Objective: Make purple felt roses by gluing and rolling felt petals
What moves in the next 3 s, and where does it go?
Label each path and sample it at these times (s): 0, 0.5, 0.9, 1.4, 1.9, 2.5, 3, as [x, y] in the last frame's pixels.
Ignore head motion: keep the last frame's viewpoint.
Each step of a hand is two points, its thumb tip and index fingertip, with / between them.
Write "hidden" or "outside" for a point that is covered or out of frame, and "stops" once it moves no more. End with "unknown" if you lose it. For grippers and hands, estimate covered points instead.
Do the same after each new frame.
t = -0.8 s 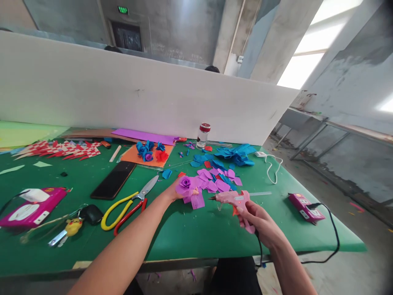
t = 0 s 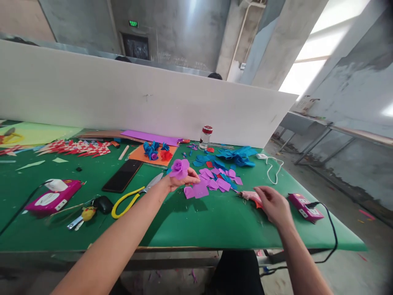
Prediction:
purple felt rose: [179, 169] [167, 152] [169, 154] [177, 162] [177, 158] [184, 149] [189, 151]
purple felt petal: [200, 189] [190, 172] [190, 173] [192, 178] [196, 172] [201, 166] [206, 163]
left hand: [201, 184]/[198, 183] [192, 166]/[188, 166] [192, 165]/[188, 166] [195, 170]/[192, 172] [190, 170]/[189, 169] [192, 160]/[185, 163] [194, 163]/[189, 164]
right hand: [252, 191]/[251, 192] [191, 271]/[181, 273] [207, 171]/[203, 175] [194, 173]/[192, 179] unknown

